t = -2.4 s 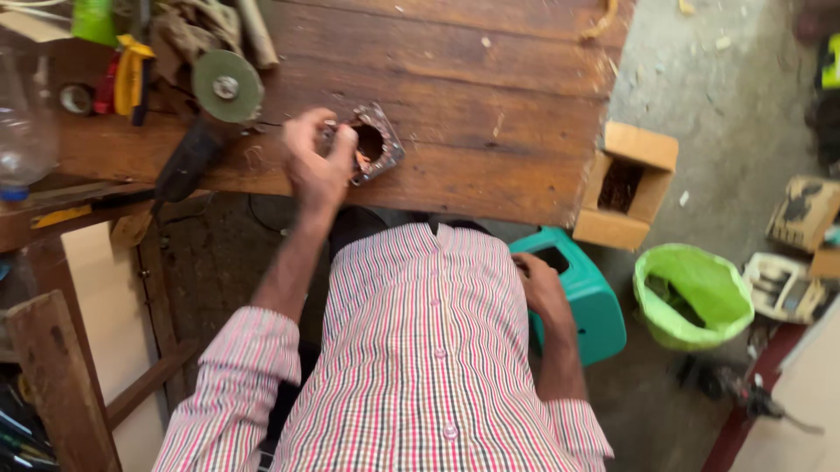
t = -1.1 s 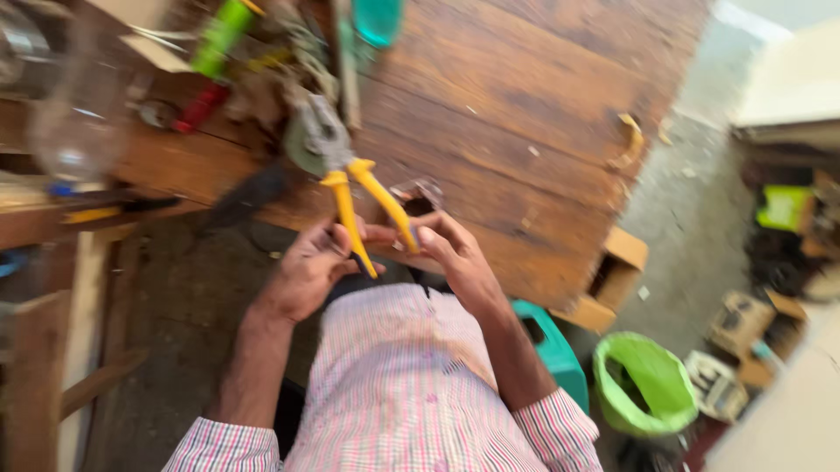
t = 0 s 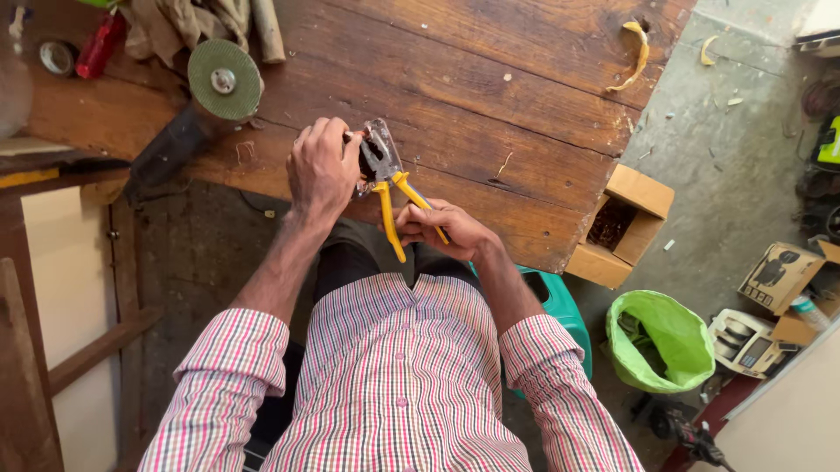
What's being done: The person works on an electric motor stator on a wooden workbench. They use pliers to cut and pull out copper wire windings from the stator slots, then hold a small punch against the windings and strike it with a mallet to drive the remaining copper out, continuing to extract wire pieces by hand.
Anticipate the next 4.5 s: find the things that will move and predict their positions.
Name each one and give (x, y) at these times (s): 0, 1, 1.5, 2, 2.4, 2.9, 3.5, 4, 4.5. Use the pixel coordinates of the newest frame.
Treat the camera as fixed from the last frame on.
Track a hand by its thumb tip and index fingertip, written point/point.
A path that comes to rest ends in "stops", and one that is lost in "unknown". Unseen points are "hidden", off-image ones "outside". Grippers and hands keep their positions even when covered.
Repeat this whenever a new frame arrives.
yellow-handled pliers: (391, 181) (377, 169) (370, 170) (363, 177) (367, 176) (366, 187) (482, 198) (462, 214) (462, 214)
motor stator: (370, 155) (375, 147) (374, 147) (371, 151) (369, 152) (369, 157) (352, 153) stops
piece of copper winding: hidden (357, 135) (353, 134) (353, 138) (356, 139) (358, 145) (455, 168) hidden hidden
left hand: (359, 136)/(344, 142) (357, 152)/(350, 138) (356, 147)/(345, 136) (355, 151)/(345, 140) (355, 152)/(345, 139) (350, 144)/(346, 135) (451, 162)/(445, 162) (413, 206)/(416, 185) (342, 215)/(313, 188)
right hand: (413, 205)/(400, 223) (402, 200)/(389, 201) (390, 196)/(373, 196) (372, 198)/(360, 203) (377, 193)/(363, 214) (375, 215)/(360, 230) (490, 224)/(511, 198) (617, 317)/(632, 322) (547, 272)/(548, 265)

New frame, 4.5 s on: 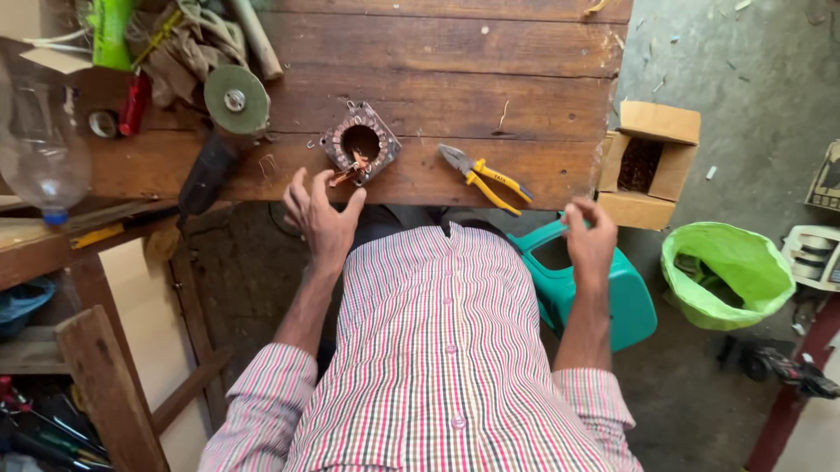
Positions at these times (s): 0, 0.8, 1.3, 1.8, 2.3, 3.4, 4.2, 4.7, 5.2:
yellow-handled pliers: (476, 173) (476, 173) (476, 173) (476, 173) (476, 173) (459, 174) (388, 200) (386, 189) (386, 183)
piece of copper winding: (349, 169) (358, 168) (353, 175) (351, 172) (340, 182) hidden hidden hidden (350, 145)
left hand: (363, 196)/(332, 179) (360, 178)/(350, 186) (357, 180)/(347, 192) (346, 185)/(338, 200) (351, 190)/(341, 197) (362, 154)/(338, 172) (370, 150)/(355, 158) (372, 156)/(360, 160) (379, 167)/(368, 168)
right hand: (571, 208)/(571, 202) (365, 161)/(369, 152) (348, 156)/(359, 148) (361, 184)/(351, 160) (384, 228)/(357, 183) (468, 209)/(475, 209) (418, 241)/(392, 227) (411, 213)/(386, 211) (394, 195)/(377, 212)

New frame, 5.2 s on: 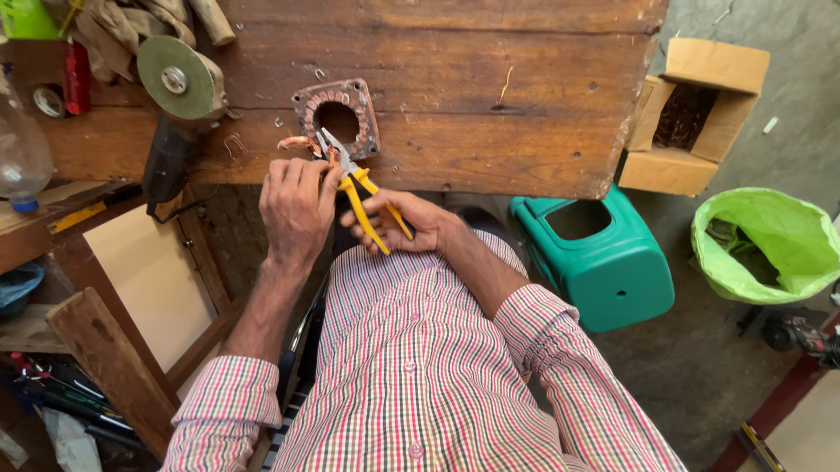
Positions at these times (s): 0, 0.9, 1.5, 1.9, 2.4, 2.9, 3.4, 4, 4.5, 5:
yellow-handled pliers: (354, 181) (462, 165) (465, 166) (465, 166) (465, 166) (465, 166) (464, 163) (383, 199) (354, 201) (357, 202)
piece of copper winding: (302, 144) (302, 156) (321, 180) (334, 181) hidden hidden hidden hidden hidden hidden
piece of copper winding: hidden hidden hidden hidden (328, 177) (318, 167) (318, 173) (320, 151) (318, 150) (314, 156)
left hand: (339, 170)/(327, 170) (292, 162)/(310, 168) (354, 216)/(345, 203) (322, 171)/(316, 177) (321, 183)/(314, 187) (306, 166)/(306, 166) (314, 183)/(309, 173) (303, 138)/(310, 143) (305, 143)/(314, 141) (305, 147)/(313, 159)
right hand: (362, 199)/(344, 217) (455, 204)/(461, 184) (330, 183)/(337, 197) (341, 181)/(344, 191) (704, 263)/(683, 252) (610, 217)/(617, 208) (468, 190)/(479, 172) (401, 225)/(390, 224) (376, 231)/(352, 224) (369, 230)/(348, 228)

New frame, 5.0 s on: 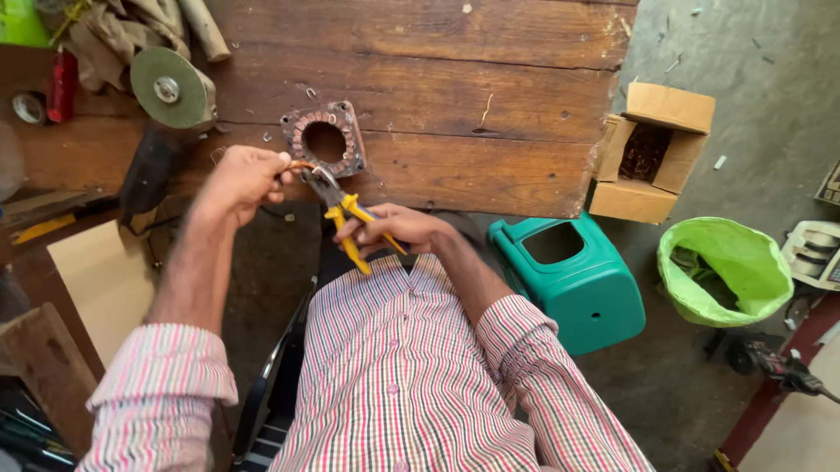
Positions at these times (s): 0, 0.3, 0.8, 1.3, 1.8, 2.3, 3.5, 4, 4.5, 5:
yellow-handled pliers: (343, 210) (331, 201) (337, 203) (372, 185) (453, 138) stops
piece of copper winding: (302, 165) (308, 171) (306, 176) (276, 165) (442, 219) (663, 227) hidden hidden hidden hidden
left hand: (293, 156)/(300, 168) (294, 168)/(303, 179) (297, 178)/(305, 185) (261, 175)/(267, 173) (421, 225)/(425, 202) (397, 191)/(401, 169) (157, 166)/(95, 135) unknown
right hand: (353, 238)/(332, 236) (330, 224)/(321, 219) (324, 227)/(346, 239) (376, 212)/(385, 195) (461, 205)/(453, 196) (686, 210)/(698, 209) (406, 313)/(413, 293) outside unknown

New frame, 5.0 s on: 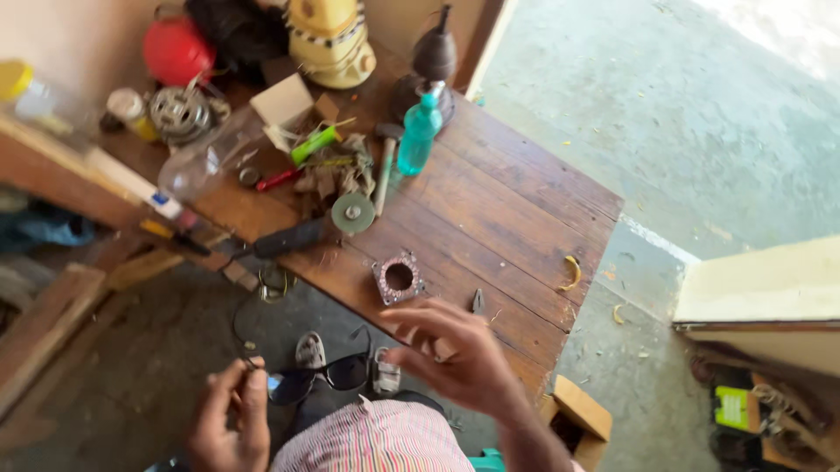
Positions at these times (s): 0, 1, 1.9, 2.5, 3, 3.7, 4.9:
angle grinder with green disc: (315, 229) (315, 229) (315, 229) (315, 229) (315, 229) (308, 233) outside
black-framed glasses: (319, 376) (318, 313) (239, 317) outside hidden hidden hidden
left hand: (262, 367)/(257, 354) (279, 310)/(276, 297) (199, 328)/(191, 322) outside (113, 285)/(103, 272) (290, 257)/(279, 228) outside
right hand: (400, 340)/(398, 314) (654, 424)/(758, 375) (434, 272)/(453, 254) (320, 280)/(318, 266) (307, 364)/(315, 348) (406, 470)/(414, 464) (107, 439)/(117, 428)

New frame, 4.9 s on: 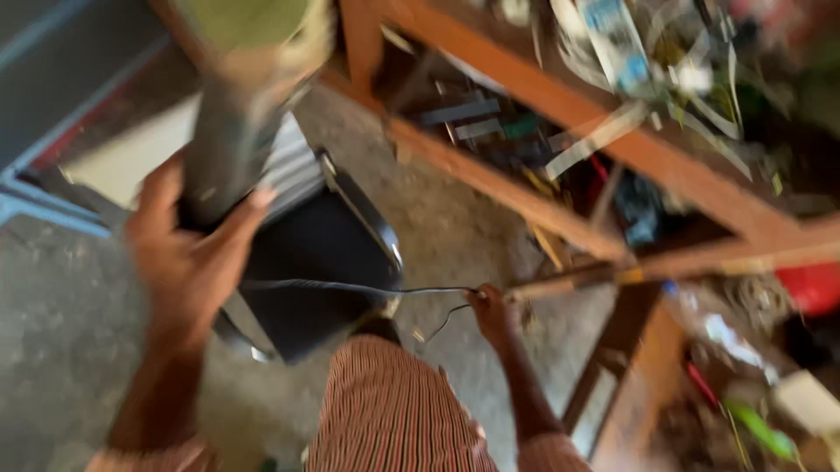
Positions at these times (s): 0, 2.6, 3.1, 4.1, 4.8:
angle grinder with green disc: (239, 125) outside hidden hidden hidden
brown cloth rag: (710, 453) (710, 453) (710, 453) (710, 453) outside
left hand: (271, 195)/(229, 159) outside (480, 124)/(514, 157) (686, 467)/(718, 446) outside

